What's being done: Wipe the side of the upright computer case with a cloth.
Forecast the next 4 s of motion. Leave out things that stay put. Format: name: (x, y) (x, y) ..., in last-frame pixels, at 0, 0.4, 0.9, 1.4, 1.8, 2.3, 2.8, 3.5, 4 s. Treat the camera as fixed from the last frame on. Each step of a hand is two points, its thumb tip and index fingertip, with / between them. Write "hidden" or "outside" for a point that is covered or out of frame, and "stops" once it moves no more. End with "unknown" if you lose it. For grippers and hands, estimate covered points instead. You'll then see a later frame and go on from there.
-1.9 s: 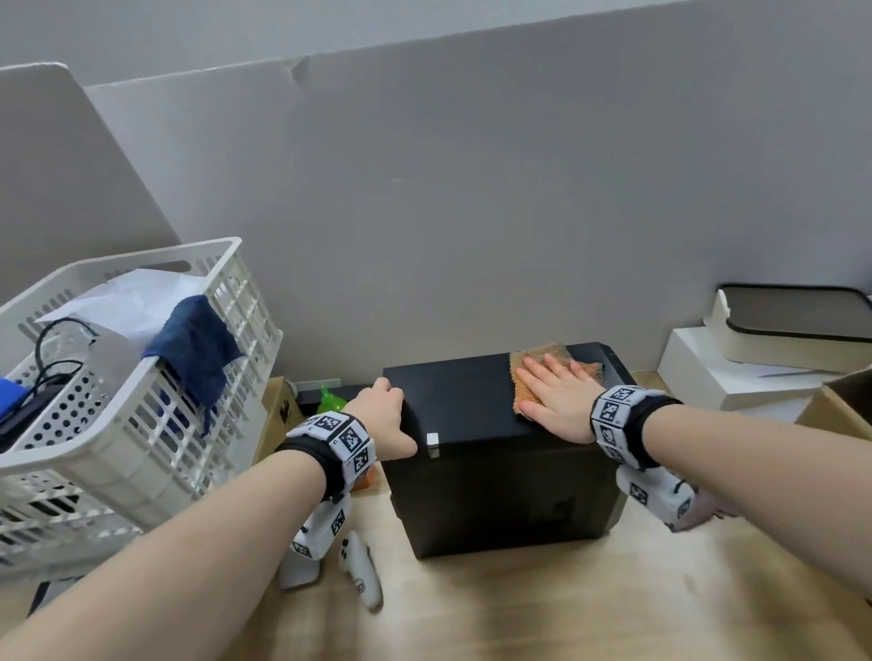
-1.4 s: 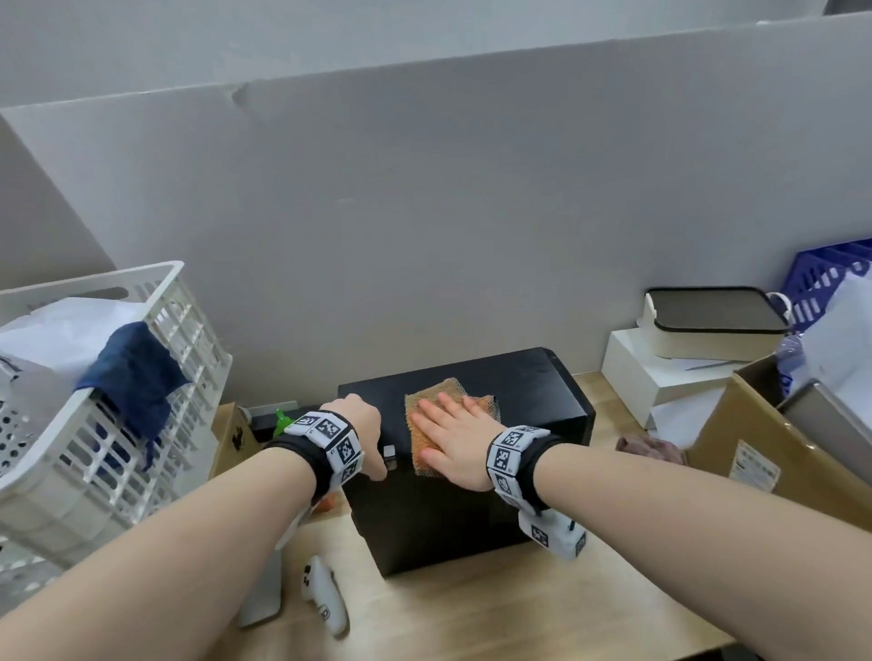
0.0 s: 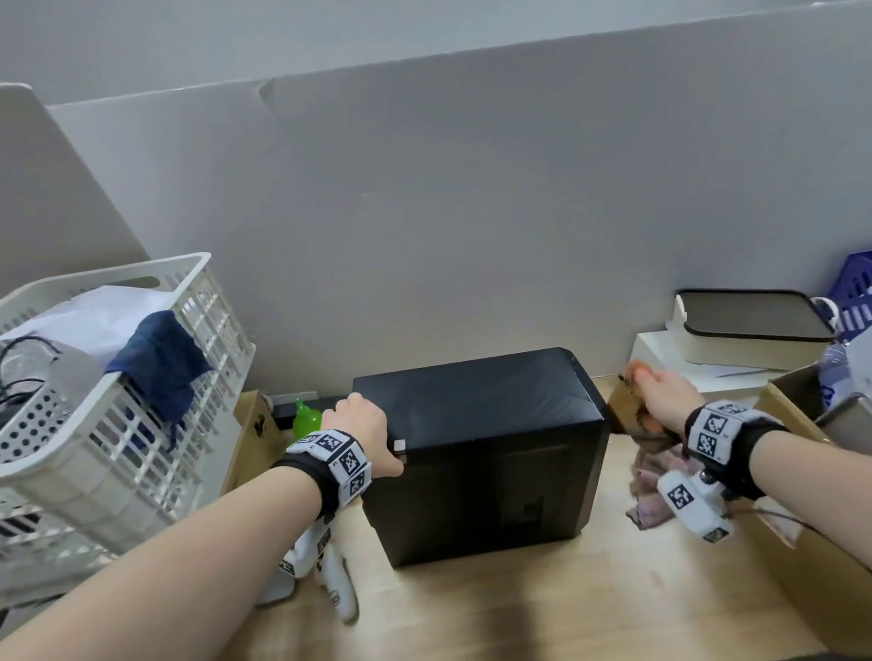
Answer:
black computer tower case: (482, 455) (490, 447) (484, 438) (487, 438) (476, 451) (459, 464) (458, 448) stops
orange-brown cloth: (632, 406) (561, 353) (572, 364) (570, 373) (567, 451) (547, 471) (463, 470) (448, 475) (471, 550)
left hand: (398, 465)/(371, 427) (409, 461)/(368, 381) (396, 418)/(360, 390) (486, 409)/(477, 420) (443, 371)/(425, 408) (426, 414)/(417, 429) (410, 480)/(407, 438) (403, 466)/(411, 444) (435, 499)/(410, 444)
right hand: (638, 365)/(634, 391) (554, 335)/(555, 354) (563, 344)/(572, 365) (569, 359)/(579, 380) (548, 412)/(558, 436) (528, 427)/(536, 457) (433, 497)/(434, 487) (430, 518)/(424, 504) (458, 564)/(459, 557)

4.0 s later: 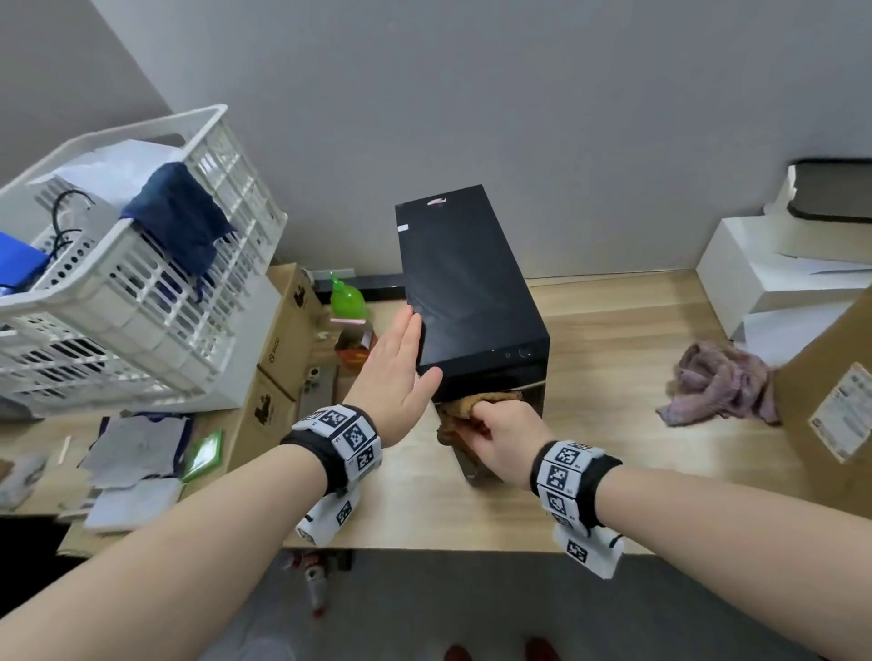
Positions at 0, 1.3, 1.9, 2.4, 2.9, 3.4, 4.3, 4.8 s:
orange-brown cloth: (470, 416) (511, 475) (487, 461) (483, 442) (461, 483) (556, 419) (501, 424) (497, 430)
right hand: (455, 426)/(459, 421) (524, 488)/(519, 484) (503, 477)/(507, 472) (501, 448)/(512, 452) (481, 501)/(471, 494) (555, 459)/(570, 460) (498, 410)/(528, 424) (504, 414)/(533, 438)

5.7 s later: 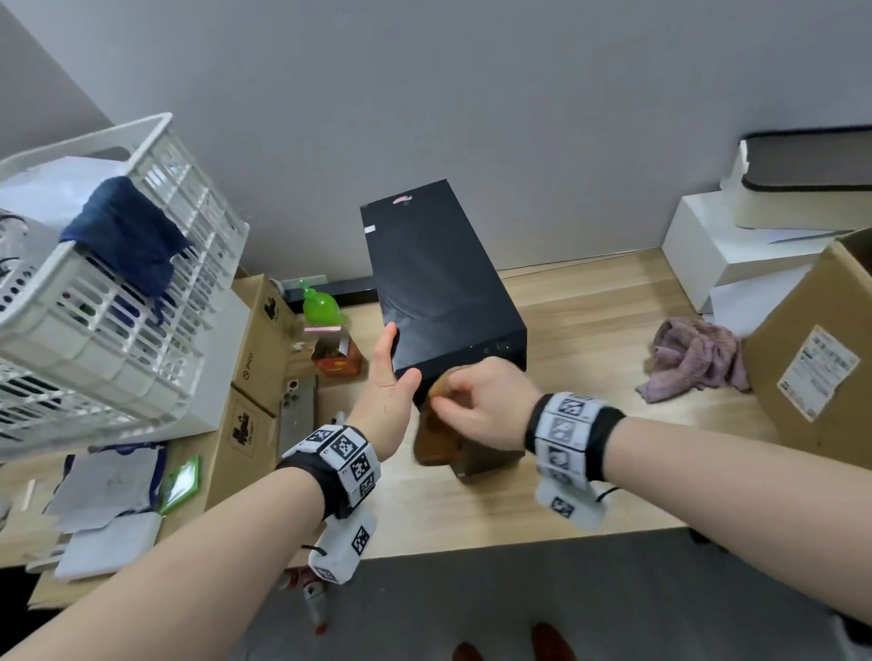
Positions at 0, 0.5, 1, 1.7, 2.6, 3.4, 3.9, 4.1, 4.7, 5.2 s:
black computer tower case: (450, 320) (450, 320) (450, 320) (450, 320) (450, 320) (429, 339) (414, 341) (414, 341) (419, 323) (423, 308)
orange-brown cloth: (440, 429) (502, 376) (506, 367) (510, 367) (527, 360) (500, 391) (474, 396) (530, 387) (482, 341) (482, 337)
left hand: (414, 371)/(393, 318) (417, 369)/(394, 319) (417, 371)/(394, 321) (419, 370)/(395, 320) (418, 371)/(397, 323) (414, 399)/(385, 330) (409, 376)/(380, 284) (461, 339)/(438, 282) (461, 310)/(453, 278) (458, 297)/(449, 264)
right hand: (436, 400)/(442, 410) (487, 347)/(507, 363) (485, 339)/(496, 348) (469, 336)/(484, 343) (512, 313)/(521, 321) (491, 338)/(507, 353) (492, 349)/(492, 362) (519, 352)/(518, 365) (468, 326)/(453, 314) (477, 346)/(478, 335)

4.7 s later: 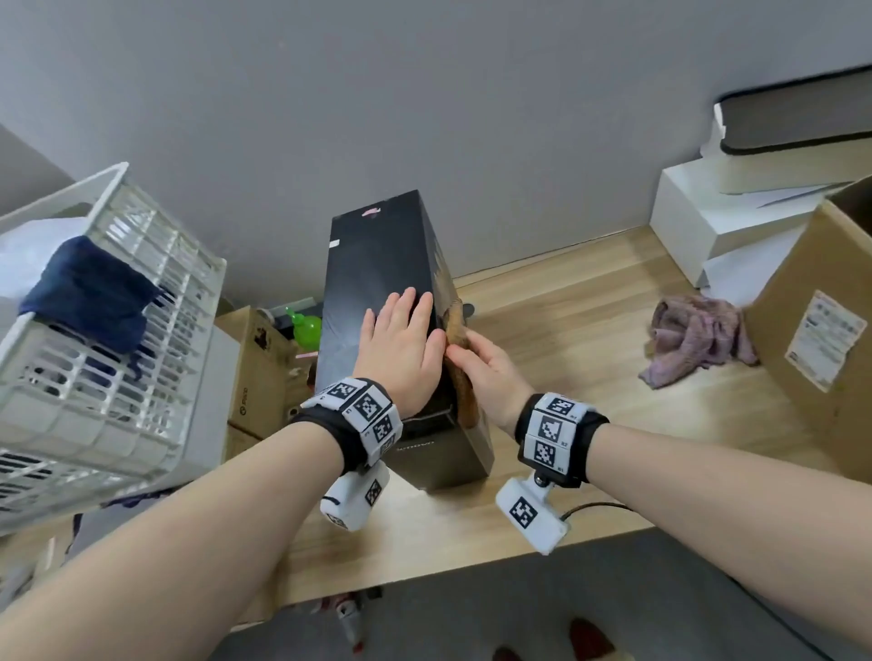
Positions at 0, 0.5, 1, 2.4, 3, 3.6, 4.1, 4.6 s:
black computer tower case: (398, 343) (401, 327) (404, 324) (418, 320) (413, 319) (420, 317) (399, 324) (401, 329)
orange-brown cloth: (461, 357) (465, 348) (455, 337) (486, 431) (444, 297) (484, 393) (463, 344) (477, 377)
left hand: (436, 327)/(426, 292) (431, 312)/(421, 278) (432, 297)/(419, 272) (428, 300)/(417, 271) (425, 295)/(419, 270) (414, 301)/(417, 271) (413, 304)/(417, 274) (410, 254)/(401, 229)
right hand: (443, 344)/(428, 332) (460, 359)/(462, 346) (454, 358)/(450, 325) (484, 386)/(479, 412) (448, 312)/(440, 291) (476, 359)/(471, 378) (449, 310)/(441, 329) (467, 328)/(453, 355)

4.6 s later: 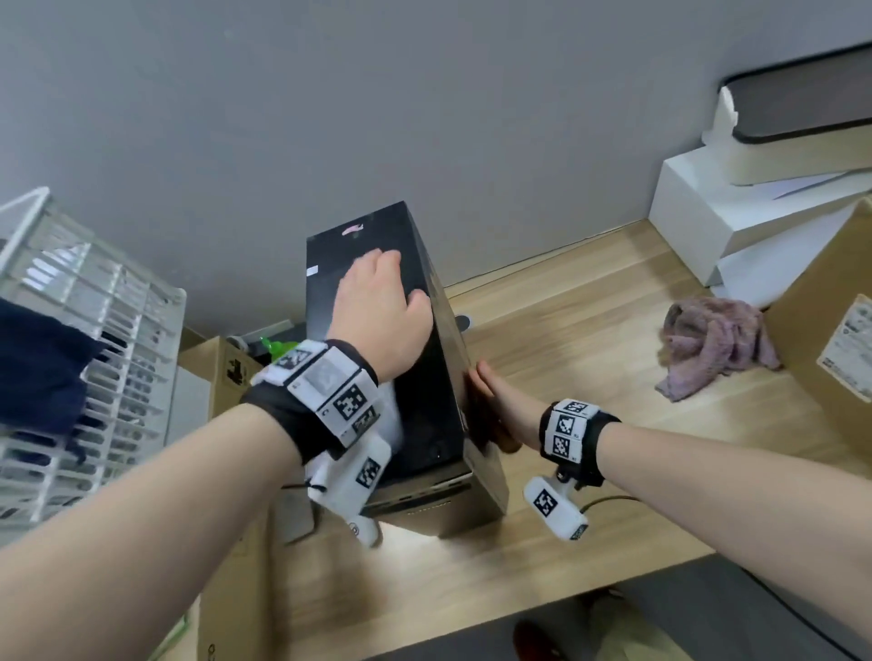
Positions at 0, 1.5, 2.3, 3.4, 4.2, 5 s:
black computer tower case: (402, 375) (404, 376) (407, 368) (410, 357) (407, 367) (405, 373)
orange-brown cloth: (488, 412) (448, 285) (437, 247) (478, 370) (447, 290) (479, 376)
left hand: (409, 288)/(394, 255) (389, 256)/(392, 238) (391, 254)/(388, 230) (391, 254)/(387, 223) (389, 254)/(391, 231) (387, 256)/(393, 244)
right hand: (474, 358)/(457, 385) (439, 289)/(431, 273) (424, 239)/(419, 232) (472, 333)/(465, 350) (442, 247)/(433, 274) (469, 351)/(464, 353)

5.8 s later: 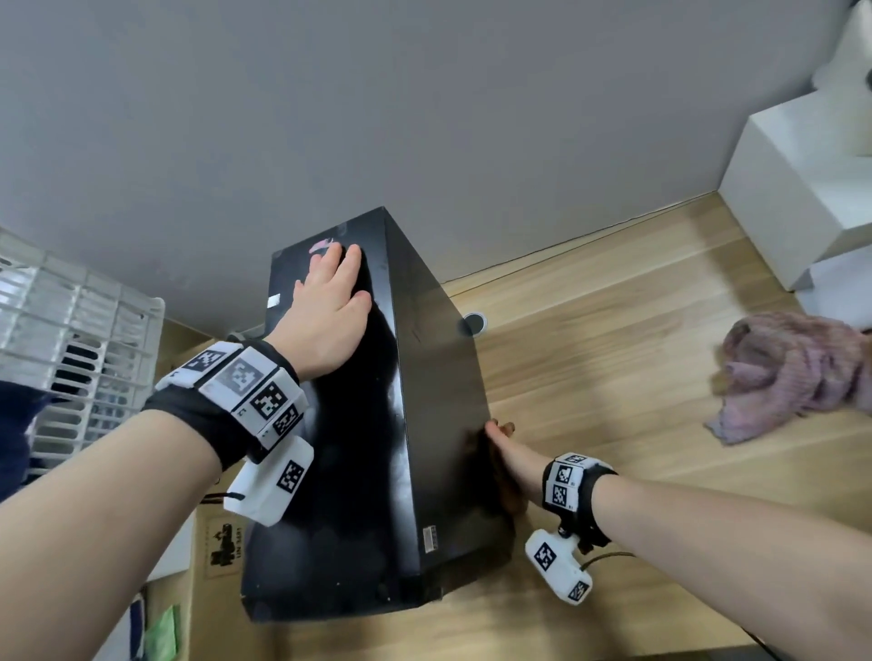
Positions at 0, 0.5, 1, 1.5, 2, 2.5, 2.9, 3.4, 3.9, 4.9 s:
black computer tower case: (379, 429) (392, 423) (412, 418) stops
orange-brown cloth: (505, 466) (496, 414) (308, 590) (327, 309) (272, 440) (276, 442) (281, 272) (290, 398) (327, 565) outside
left hand: (354, 291)/(362, 274) (307, 316)/(318, 294) (240, 479)/(271, 447) (232, 474)/(270, 455) (234, 465)/(267, 466) (220, 415)/(234, 402) (262, 428)/(275, 387) (241, 481)/(252, 417) (266, 596)/(294, 520) outside
right hand: (480, 415)/(482, 447) (489, 390)/(474, 401) outside/(275, 620) (330, 360)/(313, 323) (294, 503)/(252, 462) (292, 490)/(255, 465) (298, 287)/(280, 261) (305, 458)/(273, 413) (376, 650)/(273, 573) outside

